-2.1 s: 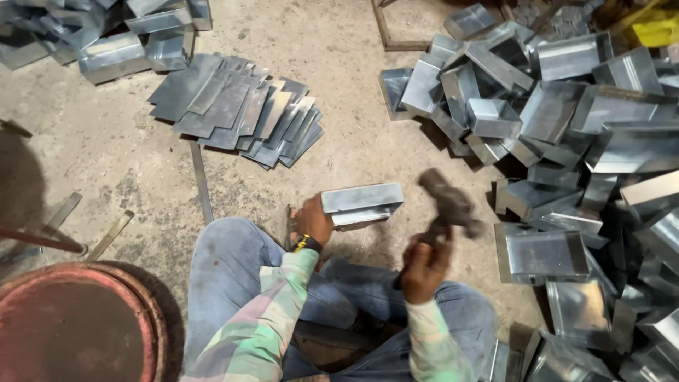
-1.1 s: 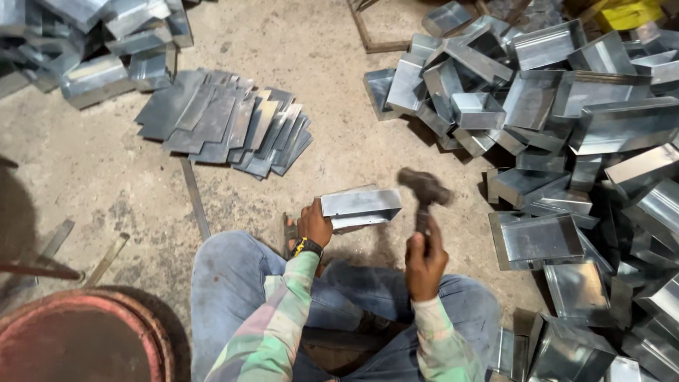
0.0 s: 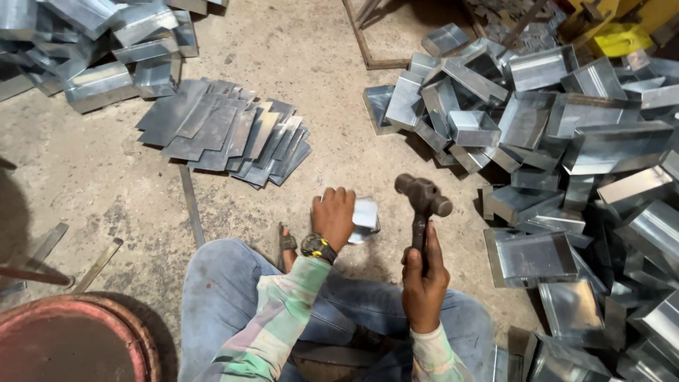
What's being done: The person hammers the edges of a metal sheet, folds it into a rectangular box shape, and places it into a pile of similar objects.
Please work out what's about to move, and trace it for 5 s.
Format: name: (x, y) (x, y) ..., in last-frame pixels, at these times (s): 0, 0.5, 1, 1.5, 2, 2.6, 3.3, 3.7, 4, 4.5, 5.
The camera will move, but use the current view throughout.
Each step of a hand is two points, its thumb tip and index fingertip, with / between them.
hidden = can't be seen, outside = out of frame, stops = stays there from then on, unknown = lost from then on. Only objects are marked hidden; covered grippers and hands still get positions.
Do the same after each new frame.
ball-peen hammer: (420, 221) (402, 222) (425, 218) (398, 217) (395, 223) (398, 223) (438, 240) (381, 213) (365, 201) (371, 225) (393, 221)
folded sheet-metal box: (350, 215) (349, 214) (336, 215) (337, 215) (338, 215) (338, 214) (354, 215) (356, 216) (352, 216) (352, 219) (344, 207)
left hand: (346, 209)/(348, 203) (337, 213)/(335, 187) (331, 214)/(332, 204) (336, 216)/(339, 205) (335, 214)/(336, 206) (338, 217)/(337, 202) (324, 230)/(315, 211) (334, 229)/(321, 208) (334, 230)/(321, 208) (330, 233)/(318, 214) (322, 215)/(317, 220)
right hand: (412, 250)/(432, 224) (404, 245)/(412, 219) (419, 243)/(435, 218) (395, 235)/(405, 211) (390, 244)/(402, 221) (395, 245)/(404, 223) (420, 261)/(440, 238) (380, 233)/(369, 225) (364, 231)/(373, 203) (367, 252)/(376, 231) (392, 242)/(402, 225)

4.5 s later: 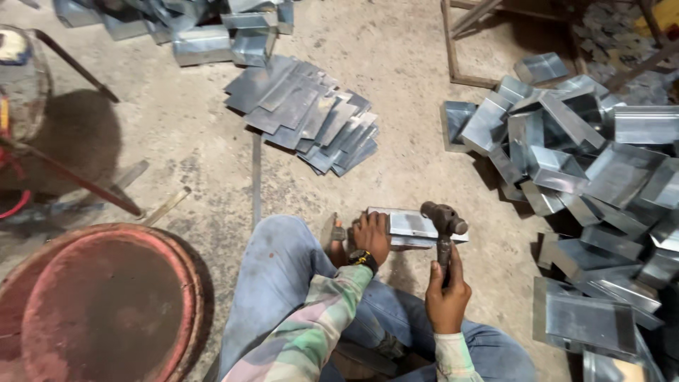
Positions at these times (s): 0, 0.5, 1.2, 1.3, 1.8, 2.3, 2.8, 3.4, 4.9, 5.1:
ball-peen hammer: (443, 240) (467, 242) (471, 250) (469, 255) (451, 283) (427, 269) (427, 275) (425, 268) (434, 278) (436, 276)
folded sheet-metal box: (415, 227) (408, 213) hidden hidden hidden hidden hidden hidden hidden hidden
rectangular steel anvil block: (403, 243) (403, 243) (403, 243) (414, 229) (412, 229) (423, 245) stops
folded sheet-metal box: hidden hidden hidden hidden hidden hidden hidden (469, 190) (407, 234) (414, 230)
left hand: (389, 235)/(382, 213) (384, 216)/(377, 219) (367, 172)/(350, 174) (383, 200)/(365, 197) (386, 206)/(374, 197) (451, 201)/(449, 172) (519, 172)/(519, 169) (473, 226)/(470, 223) (416, 261)/(418, 259) (431, 252)/(427, 230)
right hand: (433, 265)/(446, 247) (461, 263)/(474, 248) (463, 267)/(474, 260) (462, 270)/(472, 264) (442, 276)/(441, 281) (417, 270)/(424, 272) (418, 277)/(429, 277) (414, 275)/(426, 276) (425, 279)/(431, 279) (434, 281)/(433, 283)

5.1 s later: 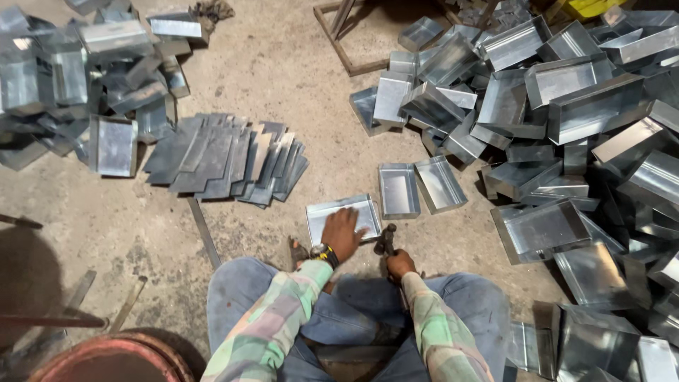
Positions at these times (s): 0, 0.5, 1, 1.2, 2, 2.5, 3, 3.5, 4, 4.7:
ball-peen hammer: (388, 249) (411, 213) (398, 221) (426, 217) (387, 211) (418, 219) (423, 208) (404, 215) (381, 216) (399, 215)
folded sheet-metal box: (343, 220) (346, 204) (345, 203) (345, 200) (344, 222) (352, 211) (342, 201) (343, 205) (344, 223) (344, 227)
left hand: (365, 232)/(355, 214) (356, 216)/(345, 182) (354, 213)/(345, 178) (353, 213)/(346, 179) (355, 237)/(353, 213) (336, 205)/(331, 191) (356, 213)/(348, 195) (357, 218)/(352, 199) (359, 235)/(354, 215) (356, 228)/(348, 207)
right hand: (387, 254)/(389, 256) (406, 237)/(416, 220) (397, 244)/(411, 222) (411, 240)/(430, 217) (390, 230)/(398, 208) (415, 234)/(423, 220) (417, 235)/(430, 213) (405, 236)/(411, 218) (388, 233)/(392, 217) (400, 234)/(407, 224)

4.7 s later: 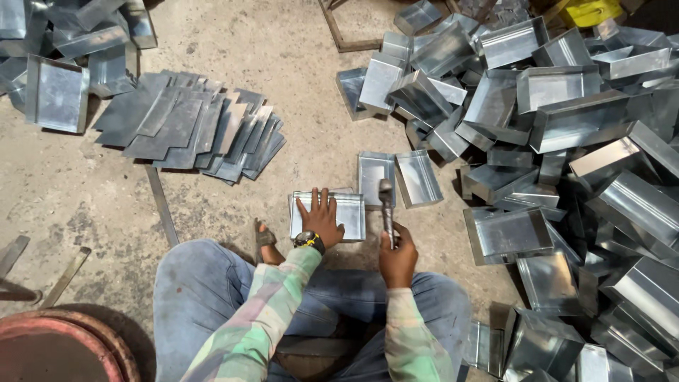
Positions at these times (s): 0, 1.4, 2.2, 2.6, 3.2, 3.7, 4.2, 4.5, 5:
ball-peen hammer: (387, 213) (400, 210) (415, 221) (370, 215) (332, 218) (332, 228) (384, 223) (362, 204) (378, 210)
folded sheet-metal box: (327, 216) (321, 200) (321, 207) (328, 202) (329, 202) (332, 201) (313, 204) (310, 195) (312, 198)
left hand: (339, 219)/(334, 196) (328, 208)/(323, 189) (304, 208)/(290, 185) (290, 213)/(286, 194) (304, 220)/(293, 201) (306, 217)/(295, 200) (306, 200)/(310, 184) (313, 188)/(316, 178) (294, 196)/(288, 184)
right hand: (385, 232)/(393, 223) (390, 233)/(405, 210) (404, 247)/(416, 225) (362, 236)/(370, 220) (331, 241)/(342, 217) (328, 248)/(339, 227) (375, 249)/(394, 223) (364, 229)/(374, 202) (376, 236)/(391, 210)

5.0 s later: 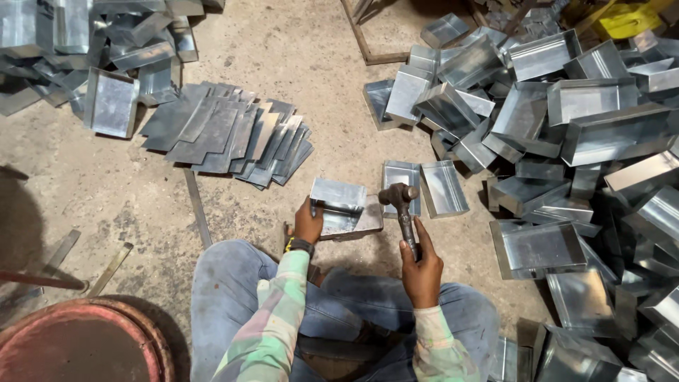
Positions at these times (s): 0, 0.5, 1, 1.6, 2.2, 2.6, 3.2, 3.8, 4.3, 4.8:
ball-peen hammer: (405, 218) (476, 245) (414, 221) (440, 234) (365, 227) (428, 220) (400, 207) (398, 213) (399, 215) (429, 238)
folded sheet-metal box: (337, 205) (339, 211) (339, 210) (342, 214) (354, 205) (351, 211) (346, 206) (345, 205) (346, 201) (352, 201)
left hand: (320, 203)/(314, 191) (340, 212)/(341, 198) (339, 212)/(340, 198) (314, 218)/(301, 199) (325, 226)/(317, 208) (343, 202)/(347, 188) (348, 196)/(351, 186) (348, 201)/(351, 187) (348, 202)/(349, 185) (318, 216)/(311, 195)
right hand: (403, 243)/(418, 218) (440, 261)/(468, 242) (408, 248)/(421, 226) (423, 262)/(445, 241) (363, 252)/(375, 228) (418, 252)/(438, 226) (410, 234)/(415, 207) (400, 240)/(408, 212) (400, 244)/(409, 218) (424, 254)/(434, 238)

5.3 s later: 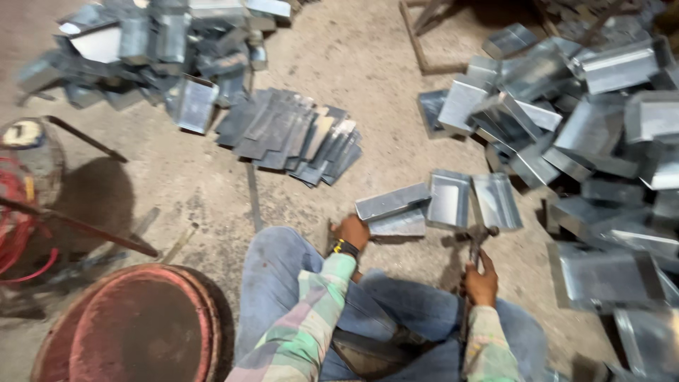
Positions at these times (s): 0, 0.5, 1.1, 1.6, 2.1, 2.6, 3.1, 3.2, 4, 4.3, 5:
ball-peen hammer: (474, 251) (472, 252) (462, 259) (466, 255) (467, 252) (463, 259) (463, 257) (463, 252) (466, 226) (506, 212) (482, 227)
folded sheet-metal box: (393, 203) (326, 130) (206, 58) stops
folded sheet-metal box: (449, 198) (449, 198) (449, 198) (462, 188) (462, 165) (409, 189) (411, 197) (410, 194) (410, 195) (410, 215) (418, 215)
left hand: (363, 222)/(355, 220) (322, 138)/(326, 141) (361, 178)/(354, 170) (443, 215)/(442, 212) (444, 190)/(444, 187) (441, 217)/(431, 218) (420, 201)/(408, 173) (417, 199)/(404, 173) (415, 206)/(402, 172) (413, 232)/(402, 193) (397, 212)/(398, 199)
right hand: (467, 263)/(478, 249) (464, 260)/(474, 249) (454, 266)/(465, 255) (455, 258)/(468, 252) (455, 255)/(467, 248) (453, 256)/(466, 250) (458, 263)/(468, 250) (457, 262)/(469, 245) (461, 249)/(476, 230) (482, 239)/(504, 225) (470, 246)/(486, 232)

